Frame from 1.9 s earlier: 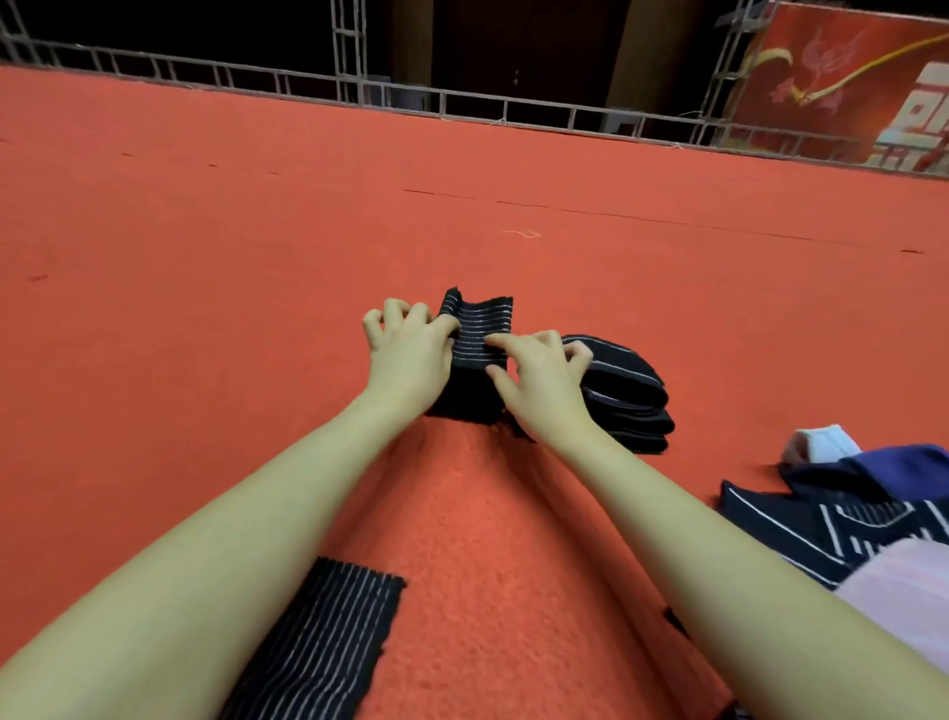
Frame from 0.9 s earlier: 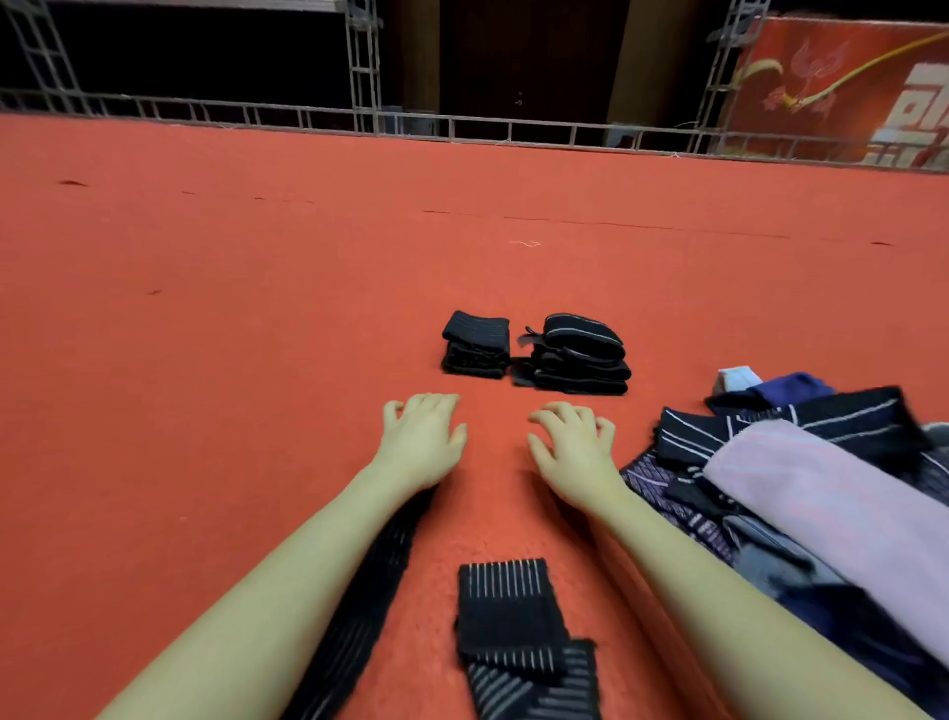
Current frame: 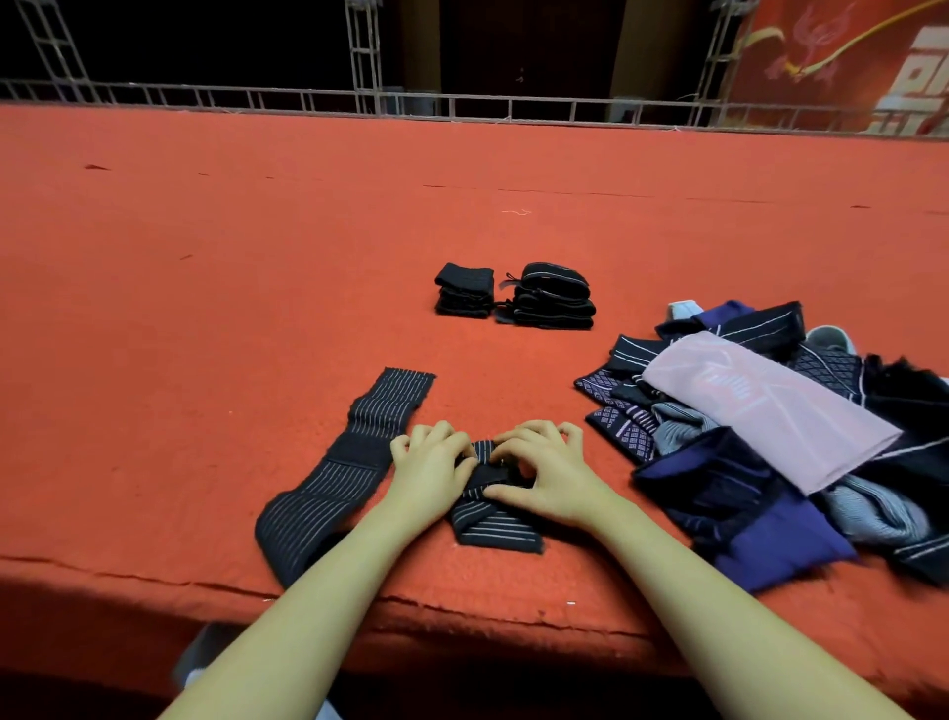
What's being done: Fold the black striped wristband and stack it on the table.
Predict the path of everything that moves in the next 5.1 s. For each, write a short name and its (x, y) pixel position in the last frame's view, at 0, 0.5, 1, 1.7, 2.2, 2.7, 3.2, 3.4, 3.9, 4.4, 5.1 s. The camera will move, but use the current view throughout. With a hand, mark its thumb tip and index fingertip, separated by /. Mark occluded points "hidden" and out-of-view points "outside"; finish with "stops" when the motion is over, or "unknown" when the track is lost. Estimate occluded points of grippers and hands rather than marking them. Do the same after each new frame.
black striped wristband: (495, 497) (501, 435) (514, 441) (499, 441) (536, 421) (534, 449) (549, 451) (544, 448) (511, 437) (545, 425) (616, 421)
left hand: (477, 450)/(473, 452) (485, 373)/(481, 376) (516, 431)/(492, 409) (493, 392)/(484, 400) (504, 385)/(506, 389) (519, 423)/(511, 415) (534, 452)/(517, 461) (517, 420)/(512, 432) (467, 399)/(466, 380) (474, 426)/(469, 427) (537, 446)/(524, 415)
right hand: (483, 493)/(484, 461) (522, 363)/(525, 375) (538, 419)/(530, 391) (508, 391)/(504, 393) (557, 378)/(551, 375) (539, 439)/(548, 428) (550, 460)/(560, 435) (552, 457)/(556, 450) (500, 492)/(520, 447) (564, 375)/(559, 361) (684, 300)/(674, 293)

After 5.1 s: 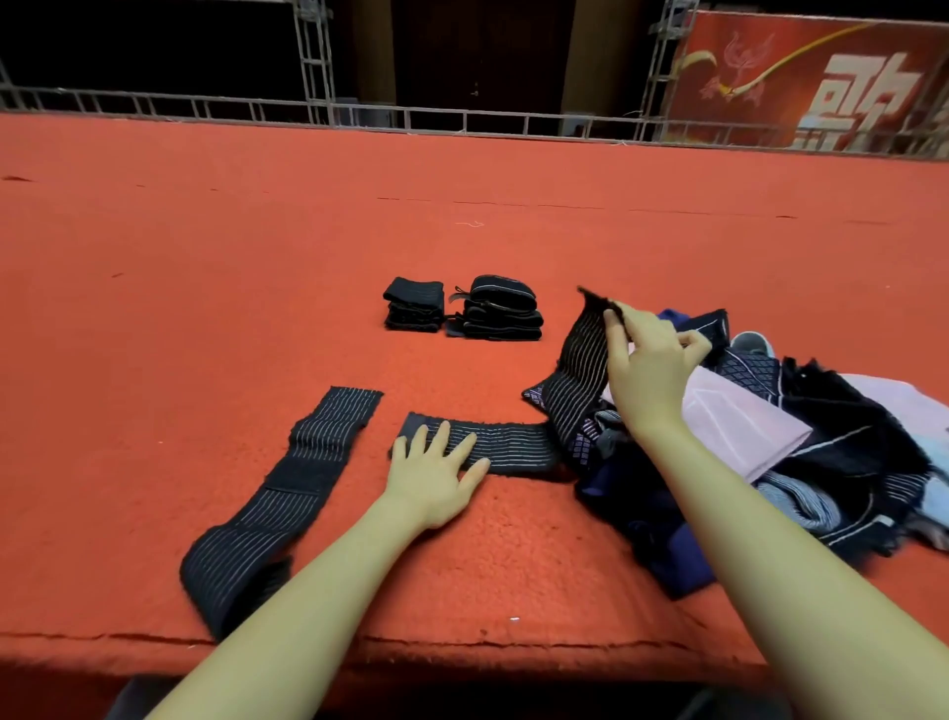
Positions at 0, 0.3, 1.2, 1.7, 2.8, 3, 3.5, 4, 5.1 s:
black striped wristband: (560, 430) (552, 414) (472, 442) (494, 445) (493, 446) (485, 439) (481, 442) (476, 442) (497, 427)
left hand: (483, 460)/(472, 429) (528, 457)/(522, 419) (410, 447)/(425, 424) (382, 445)/(399, 430) (399, 431)/(414, 411) (398, 429)/(416, 409) (404, 437)/(415, 409) (414, 433)/(421, 418) (483, 458)/(480, 424)
right hand: (613, 313)/(605, 306) (659, 294)/(654, 278) (467, 394)/(469, 383) (409, 438)/(410, 424) (430, 427)/(431, 420) (442, 402)/(438, 407) (450, 399)/(445, 408) (444, 412)/(452, 391) (545, 407)/(549, 400)

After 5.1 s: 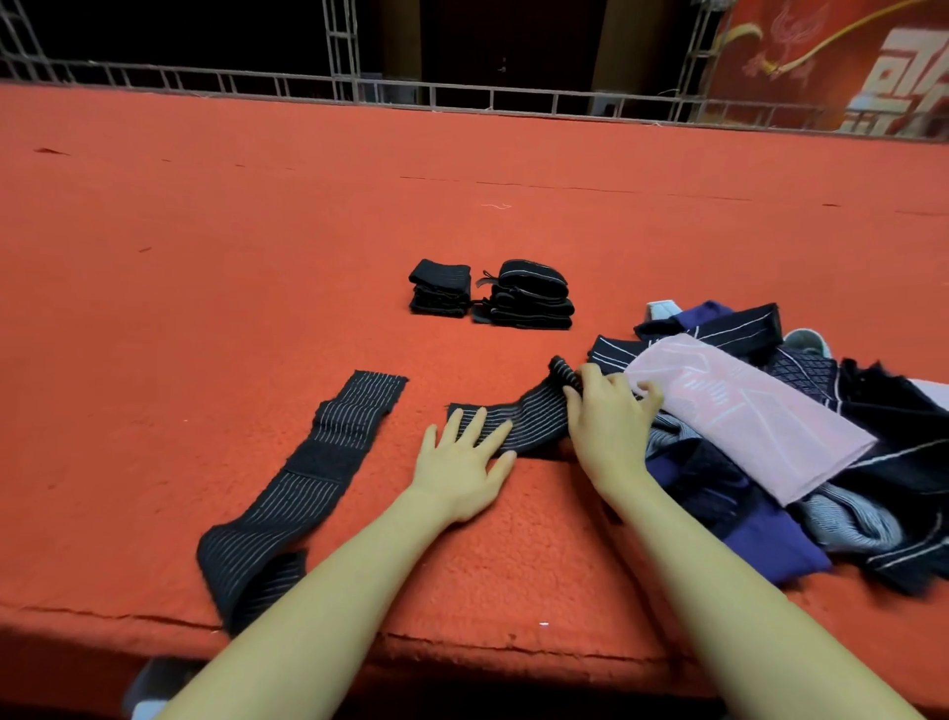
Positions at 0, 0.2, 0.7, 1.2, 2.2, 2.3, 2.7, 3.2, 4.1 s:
black striped wristband: (526, 420) (519, 425) (485, 419) (479, 426) (492, 377) (485, 344) (451, 261) (443, 277) (439, 268)
black striped wristband: (307, 482) (307, 482) (307, 482) (307, 482) (307, 482) (307, 482) (307, 482) (307, 482) (347, 485)
left hand: (510, 451)/(508, 415) (495, 442)/(495, 411) (443, 439)/(435, 422) (467, 450)/(468, 428) (465, 388)/(466, 354) (458, 358)/(460, 327) (427, 274)/(433, 248) (429, 275)/(430, 263) (373, 379)/(371, 371)
right hand: (577, 401)/(584, 394) (547, 383)/(558, 391) (452, 416)/(458, 419) (496, 424)/(500, 398) (506, 391)/(523, 393) (497, 356)/(515, 362) (462, 267)/(477, 273) (455, 283)/(462, 295) (387, 379)/(389, 371)

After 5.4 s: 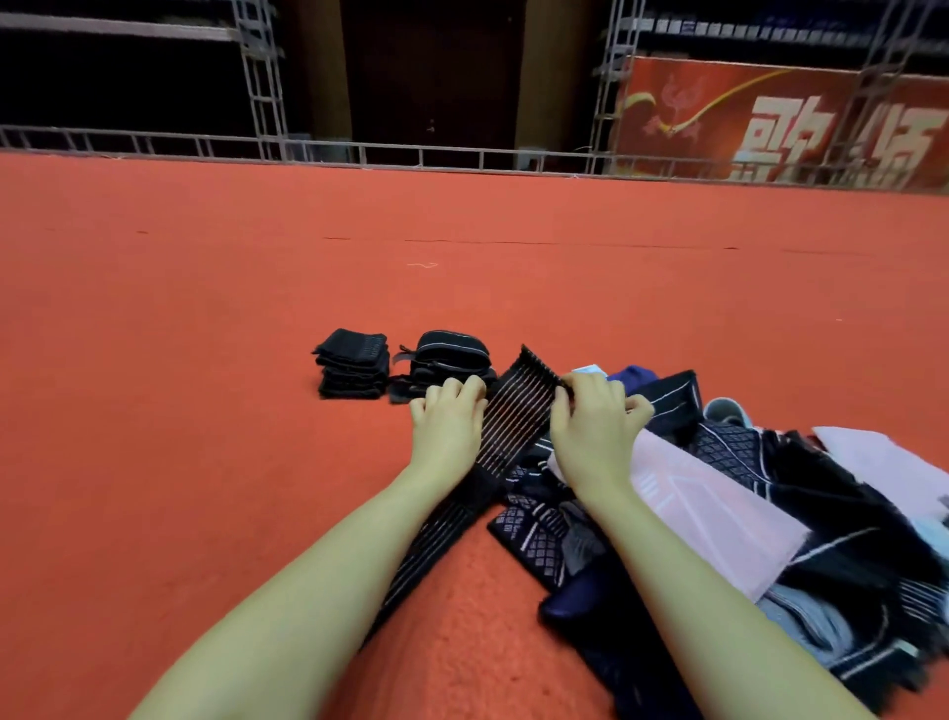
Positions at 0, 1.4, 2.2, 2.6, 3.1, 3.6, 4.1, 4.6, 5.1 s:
black striped wristband: (474, 482) (354, 584) (358, 594) (357, 595) (365, 577) (422, 530) (379, 551) (379, 546) (365, 558)
left hand: (481, 396)/(479, 389) (269, 593)/(295, 572) (311, 672)/(327, 626) (307, 643)/(312, 638) (315, 653)/(330, 617) (399, 568)/(402, 522) (328, 591)/(336, 567) (349, 569)/(360, 512) (363, 606)/(382, 554)
right hand: (568, 394)/(560, 393) (305, 641)/(318, 630) (426, 526)/(449, 496) (444, 508)/(459, 506) (457, 488)/(459, 493) (479, 476)/(484, 464) (345, 588)/(359, 541) (372, 569)/(368, 537) (396, 540)/(391, 531)

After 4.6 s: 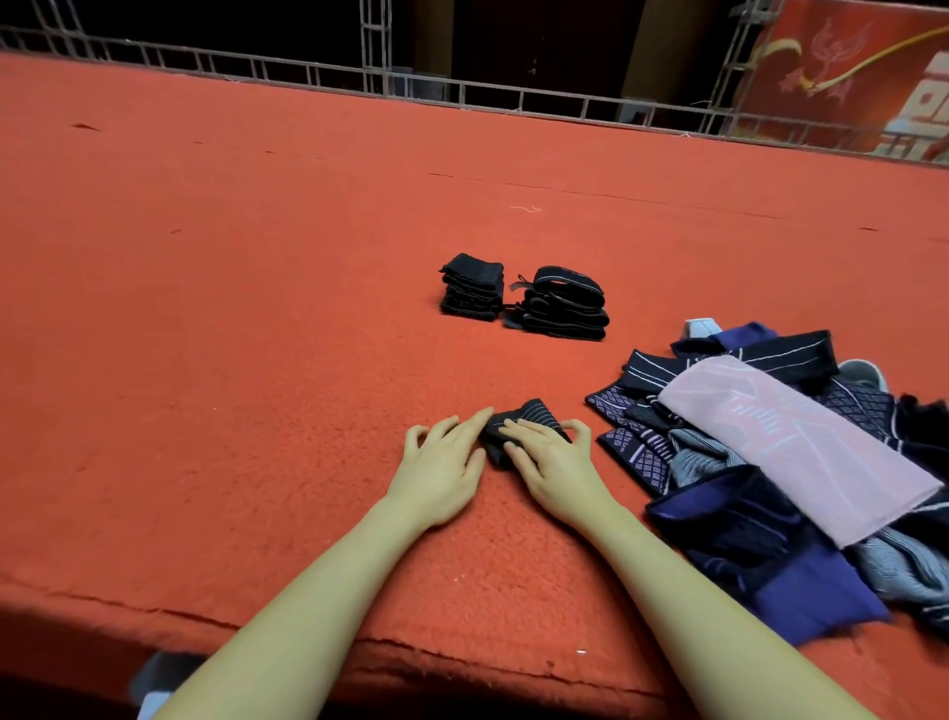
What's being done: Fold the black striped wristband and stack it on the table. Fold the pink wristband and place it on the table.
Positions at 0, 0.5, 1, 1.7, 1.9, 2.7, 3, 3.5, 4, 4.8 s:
black striped wristband: (519, 425) (509, 431) (511, 426) (522, 432) (519, 430) (491, 261) (484, 270) stops
pink wristband: (795, 442) (795, 442) (795, 442) (795, 442) (795, 442) (795, 442) (795, 442) (795, 442) (795, 442) (746, 432)
left hand: (480, 444)/(490, 403) (501, 469)/(503, 441) (472, 447)/(472, 451) (500, 434)/(489, 399) (499, 430)/(480, 386) (464, 252)/(472, 223) (467, 256)/(471, 242) (470, 260)/(467, 244) (496, 286)/(500, 260) (689, 420)/(698, 398)
right hand: (506, 445)/(493, 426) (525, 428)/(514, 424) (500, 441)/(488, 422) (540, 429)/(552, 417) (536, 427)/(542, 426) (504, 269)/(518, 276) (492, 268)/(510, 271) (489, 275)/(495, 259) (543, 301)/(536, 289) (699, 436)/(729, 408)

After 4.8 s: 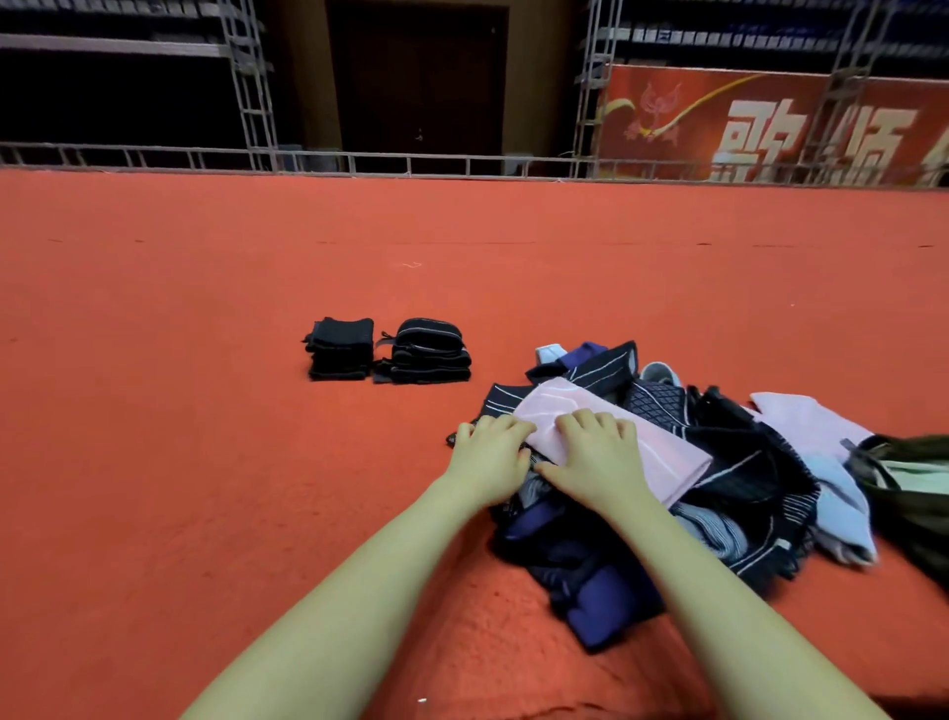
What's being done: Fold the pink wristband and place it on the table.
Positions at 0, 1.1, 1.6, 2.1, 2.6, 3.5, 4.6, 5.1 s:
pink wristband: (615, 438) (415, 412) (434, 491) (421, 489) (419, 489) (397, 486) stops
left hand: (523, 442)/(533, 420) (357, 404)/(359, 404) (335, 482)/(321, 463) (314, 463)/(315, 461) (393, 487)/(377, 452) (339, 497)/(334, 473) (317, 513)/(293, 506) (310, 487)/(312, 440)
right hand: (536, 456)/(560, 424) (386, 408)/(395, 404) (453, 471)/(486, 458) (446, 458)/(449, 458) (458, 462)/(460, 461) (383, 460)/(392, 460) (379, 476)/(390, 473) (364, 483)/(379, 450)

